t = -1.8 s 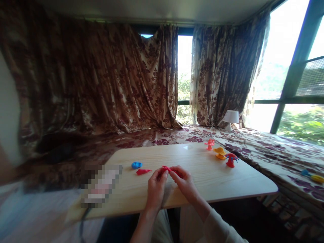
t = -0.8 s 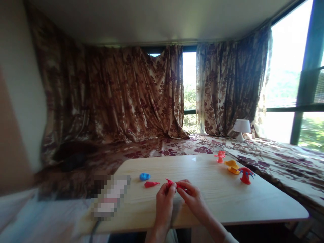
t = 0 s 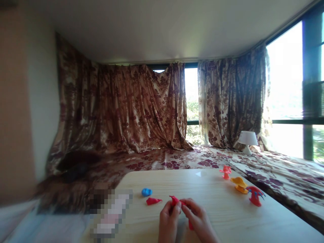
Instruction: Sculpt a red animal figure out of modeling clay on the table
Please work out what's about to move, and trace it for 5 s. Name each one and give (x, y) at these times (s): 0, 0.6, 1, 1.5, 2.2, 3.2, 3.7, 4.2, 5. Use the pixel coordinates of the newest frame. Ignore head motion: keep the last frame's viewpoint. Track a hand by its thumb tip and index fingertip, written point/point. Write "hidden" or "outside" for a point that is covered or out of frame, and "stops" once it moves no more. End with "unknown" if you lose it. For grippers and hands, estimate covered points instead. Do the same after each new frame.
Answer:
left hand: (180, 202)/(181, 205) (181, 206)/(183, 202) (181, 206)/(182, 202) (180, 204)/(181, 202) (176, 202)/(179, 203) (177, 201)/(177, 203) (177, 203)/(177, 201) (173, 200)/(171, 197) (173, 201)/(171, 198)
right hand: (181, 205)/(177, 204) (182, 205)/(178, 203) (182, 205)/(178, 203) (182, 205)/(181, 204) (182, 207)/(179, 200) (183, 207)/(178, 201) (182, 207)/(178, 201) (187, 199)/(179, 200) (186, 200)/(179, 202)

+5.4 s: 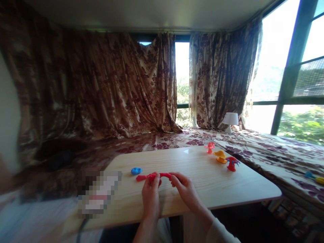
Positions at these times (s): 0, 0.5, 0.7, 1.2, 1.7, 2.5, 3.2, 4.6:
red clay animal figure: (164, 175) (164, 175) (164, 175) (164, 174) (164, 175) (165, 177) (172, 171) (167, 180)
left hand: (158, 174)/(157, 175) (157, 174)/(155, 175) (157, 174)/(156, 175) (157, 174)/(156, 175) (157, 174)/(156, 175) (161, 175)/(159, 175) (166, 177)/(164, 172) (162, 176)/(162, 172)
right hand: (170, 177)/(167, 174) (171, 180)/(168, 171) (171, 179)/(168, 173) (171, 179)/(168, 172) (173, 176)/(169, 174) (169, 180)/(166, 180) (171, 176)/(169, 177) (167, 184)/(167, 194)

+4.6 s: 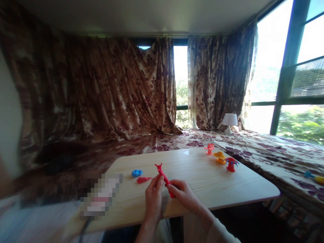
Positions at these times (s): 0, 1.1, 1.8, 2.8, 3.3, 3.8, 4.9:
red clay animal figure: (166, 180) (172, 170) (171, 176) stops
medium red clay piece: (143, 180) (143, 180) (143, 180) (149, 184) (167, 182) hidden hidden
left hand: (162, 177)/(162, 173) (164, 178)/(164, 174) (138, 178)/(141, 174) (151, 184)/(151, 185) (167, 173)/(171, 177) (144, 169)/(143, 184) (155, 195)/(152, 186)
right hand: (167, 185)/(167, 195) (175, 173)/(173, 174) (176, 179)/(173, 178) (176, 178)/(170, 177) (168, 176)/(165, 179) (180, 176)/(176, 176) (181, 178)/(178, 180)

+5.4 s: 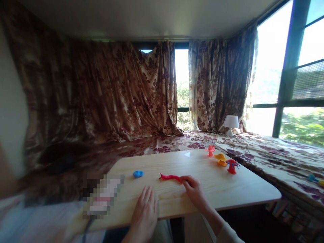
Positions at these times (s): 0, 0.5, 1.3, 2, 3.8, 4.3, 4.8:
left hand: (152, 204)/(152, 192) (143, 205)/(144, 193) (155, 199)/(153, 188) (154, 195)/(154, 186) (155, 191)/(157, 179) (154, 180)/(164, 167) (160, 171)/(170, 163)
right hand: (181, 179)/(178, 181) (181, 180)/(177, 182) (180, 180)/(177, 182) (182, 180)/(177, 182) (170, 176)/(166, 171) (153, 187)/(153, 166) (140, 192)/(139, 170)

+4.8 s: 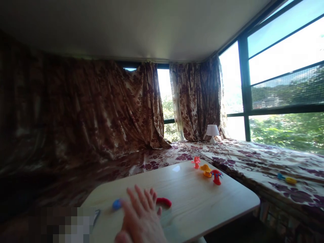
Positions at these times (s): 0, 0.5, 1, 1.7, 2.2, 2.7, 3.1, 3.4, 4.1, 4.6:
medium red clay piece: hidden hidden hidden hidden hidden hidden (156, 220) (153, 230) (150, 228) (138, 225)
small red clay piece: hidden hidden hidden hidden hidden hidden hidden hidden (156, 216) (164, 201)
left hand: (143, 197)/(155, 184) (128, 201)/(141, 182) unknown
right hand: (117, 233)/(116, 202) outside/(105, 223) (124, 218)/(127, 188) (121, 239)/(118, 205) (131, 230)/(128, 199) outside/(122, 212) (153, 191)/(149, 184) (157, 211)/(148, 208) (155, 221)/(153, 229) (166, 202)/(162, 206)

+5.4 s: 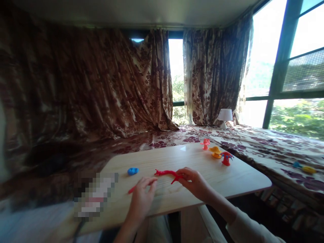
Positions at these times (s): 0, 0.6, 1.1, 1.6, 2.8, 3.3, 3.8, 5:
small red clay piece: (177, 178) (169, 184) (169, 184) (189, 176) hidden hidden hidden hidden
left hand: (157, 183)/(158, 181) (168, 182)/(170, 179) (168, 182)/(167, 179) (168, 191)/(165, 177) (171, 203)/(166, 187) (169, 202)/(166, 187) (169, 202)/(166, 187) (166, 199)/(165, 183)
right hand: (178, 179)/(175, 178) (171, 184)/(168, 186) (170, 183)/(165, 183) (189, 177)/(183, 177) (197, 190)/(191, 180) (199, 183)/(194, 175) (192, 175)/(188, 168) (192, 179)/(188, 171)

